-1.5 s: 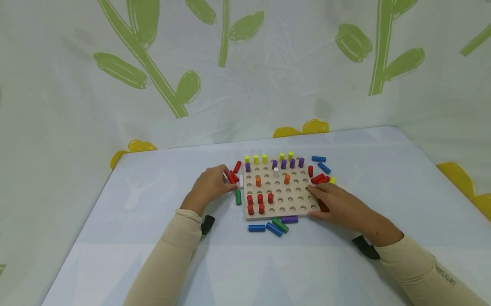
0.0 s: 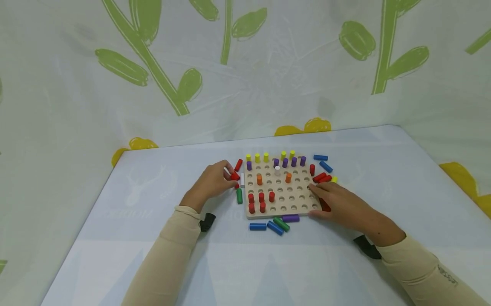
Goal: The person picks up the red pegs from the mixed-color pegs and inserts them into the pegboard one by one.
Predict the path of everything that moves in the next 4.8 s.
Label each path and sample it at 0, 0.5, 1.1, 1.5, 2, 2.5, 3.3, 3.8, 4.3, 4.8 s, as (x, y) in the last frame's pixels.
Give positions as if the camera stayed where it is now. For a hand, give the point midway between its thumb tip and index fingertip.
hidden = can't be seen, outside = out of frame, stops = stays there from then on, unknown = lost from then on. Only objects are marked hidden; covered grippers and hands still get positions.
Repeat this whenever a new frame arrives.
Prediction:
red wooden peg: (235, 180) (235, 176) (239, 171) (242, 170) (250, 173) (257, 180) (268, 194) (271, 202) stops
left hand: (234, 180) (234, 176) (238, 172) (244, 170) (252, 175) (257, 181) (269, 197) (272, 204) (273, 208) (273, 209)

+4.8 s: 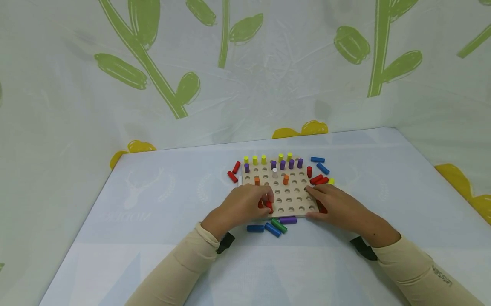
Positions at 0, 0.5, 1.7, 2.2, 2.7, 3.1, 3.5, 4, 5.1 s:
red wooden peg: (232, 177) (232, 177) (232, 177) (232, 177) (231, 176) (230, 175) (232, 176) (232, 170) (260, 176)
left hand: (271, 210) (272, 212) (239, 174) (232, 175) (232, 179) (232, 179) (234, 178) (235, 172) (263, 178)

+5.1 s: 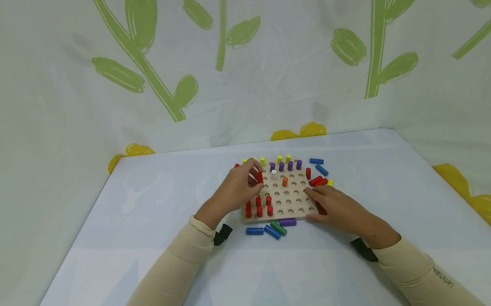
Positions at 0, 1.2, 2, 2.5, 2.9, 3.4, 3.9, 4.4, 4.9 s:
red wooden peg: (259, 178) (277, 194) (278, 198) stops
red wooden peg: (236, 167) (236, 167) (236, 167) (236, 167) (236, 167) (236, 167) (236, 166) (235, 161) (256, 173)
left hand: (262, 180) (279, 193) (281, 197) (282, 200) (270, 180) (235, 163) (238, 169) (237, 165) (259, 176)

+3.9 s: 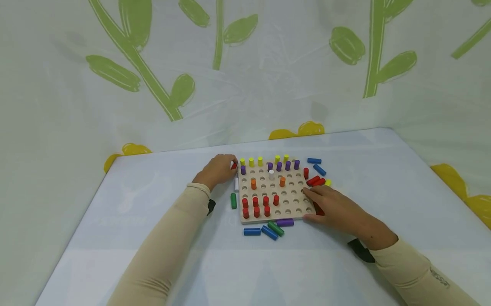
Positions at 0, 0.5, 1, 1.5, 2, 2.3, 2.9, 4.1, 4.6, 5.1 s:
red wooden peg: (233, 166) (232, 161) (253, 174) (275, 201) (276, 206) (278, 207) stops
left hand: (236, 169) (234, 165) (256, 176) (277, 202) (279, 210) (280, 210) (282, 210) (241, 204) stops
right hand: (303, 206) (303, 206) (302, 206) (303, 206) (303, 206) (303, 205) (303, 205) (303, 206) (308, 191) (305, 170)

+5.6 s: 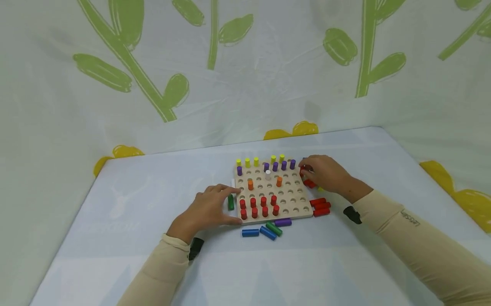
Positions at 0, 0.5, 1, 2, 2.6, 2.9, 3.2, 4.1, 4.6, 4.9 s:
red wooden peg: (302, 173) (300, 178) (297, 187) (287, 197) (287, 199) stops
right hand: (301, 172) (302, 179) (298, 187) (288, 200) (286, 203) (286, 202) (282, 201) (286, 194) (301, 180) (310, 177)

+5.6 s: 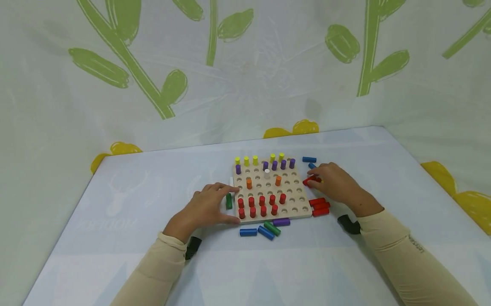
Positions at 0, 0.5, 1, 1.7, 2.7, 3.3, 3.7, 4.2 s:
red wooden peg: (309, 179) (308, 180) (308, 179) (308, 180) (306, 181) (298, 187) (294, 193) (290, 200)
right hand: (308, 181) (306, 182) (307, 180) (308, 184) (304, 182) (298, 183) (295, 190) (291, 198)

